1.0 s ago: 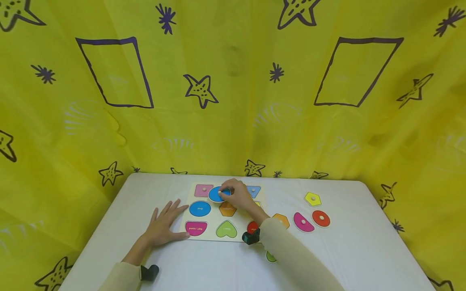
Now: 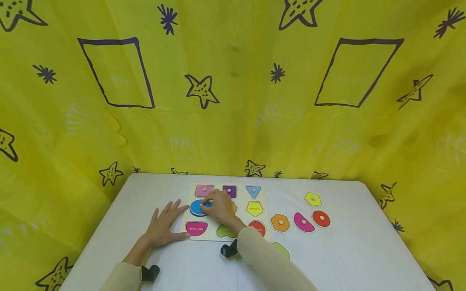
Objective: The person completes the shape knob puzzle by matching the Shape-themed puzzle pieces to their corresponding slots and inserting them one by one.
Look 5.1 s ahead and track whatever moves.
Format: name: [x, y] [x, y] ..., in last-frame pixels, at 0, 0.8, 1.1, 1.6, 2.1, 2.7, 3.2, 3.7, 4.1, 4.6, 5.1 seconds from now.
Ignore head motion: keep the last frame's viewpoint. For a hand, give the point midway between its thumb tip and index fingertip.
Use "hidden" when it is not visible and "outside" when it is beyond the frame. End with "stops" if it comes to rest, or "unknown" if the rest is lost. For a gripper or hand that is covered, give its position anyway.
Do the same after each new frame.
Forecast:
right hand: [204, 207] [203, 209] [203, 208] [207, 203] [229, 199] [257, 201] [275, 208] [282, 220] stops

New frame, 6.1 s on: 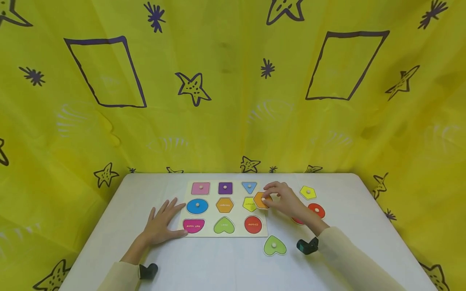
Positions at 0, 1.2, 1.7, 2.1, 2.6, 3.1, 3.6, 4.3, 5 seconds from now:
orange hexagon puzzle piece: [263, 200] [227, 199] [225, 201] [225, 203] stops
right hand: [266, 201] [230, 200] [228, 202] [228, 204] [227, 205] [227, 205] [227, 205] [227, 205] [250, 194]

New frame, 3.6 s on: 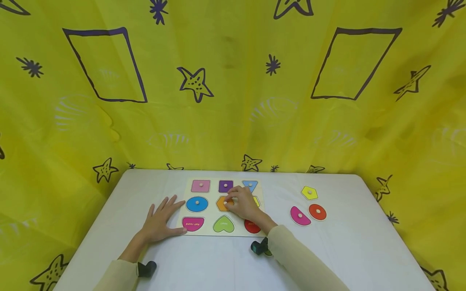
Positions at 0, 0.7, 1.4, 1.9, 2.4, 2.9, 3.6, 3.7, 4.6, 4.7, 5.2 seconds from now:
right hand: [227, 204] [228, 204] [251, 194] [273, 189] [300, 187] [312, 190] [314, 194] stops

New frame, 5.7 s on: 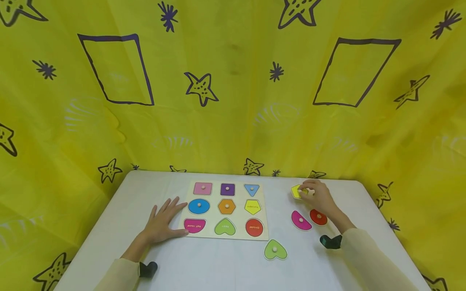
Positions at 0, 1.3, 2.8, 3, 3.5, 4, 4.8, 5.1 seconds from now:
yellow pentagon puzzle piece: [299, 192] [261, 200] [253, 207] stops
right hand: [303, 192] [264, 201] [255, 207] [255, 207] [255, 207] [262, 203] [292, 207] [301, 210]

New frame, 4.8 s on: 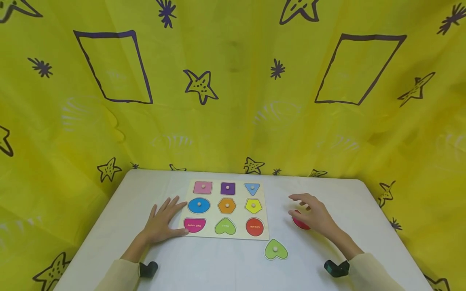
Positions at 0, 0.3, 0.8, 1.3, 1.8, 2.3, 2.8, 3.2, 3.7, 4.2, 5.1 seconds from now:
magenta semicircle puzzle piece: [301, 222] [301, 222] [301, 219] [301, 219] [301, 219] [301, 220] [294, 209] [284, 197] [272, 195] [250, 197] [210, 209]
right hand: [293, 206] [302, 210] [305, 219] [305, 221] [305, 221] [305, 221] [299, 211] [289, 200] [277, 197] [254, 199] [213, 210]

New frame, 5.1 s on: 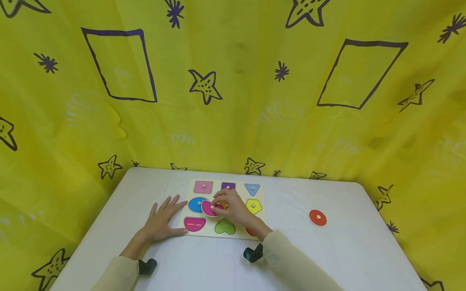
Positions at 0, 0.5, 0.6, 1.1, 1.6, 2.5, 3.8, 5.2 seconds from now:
magenta semicircle puzzle piece: [211, 209] [197, 218] [196, 220] stops
right hand: [214, 209] [200, 218] [199, 219] [197, 222] [196, 224] [196, 223] [252, 225] [277, 250]

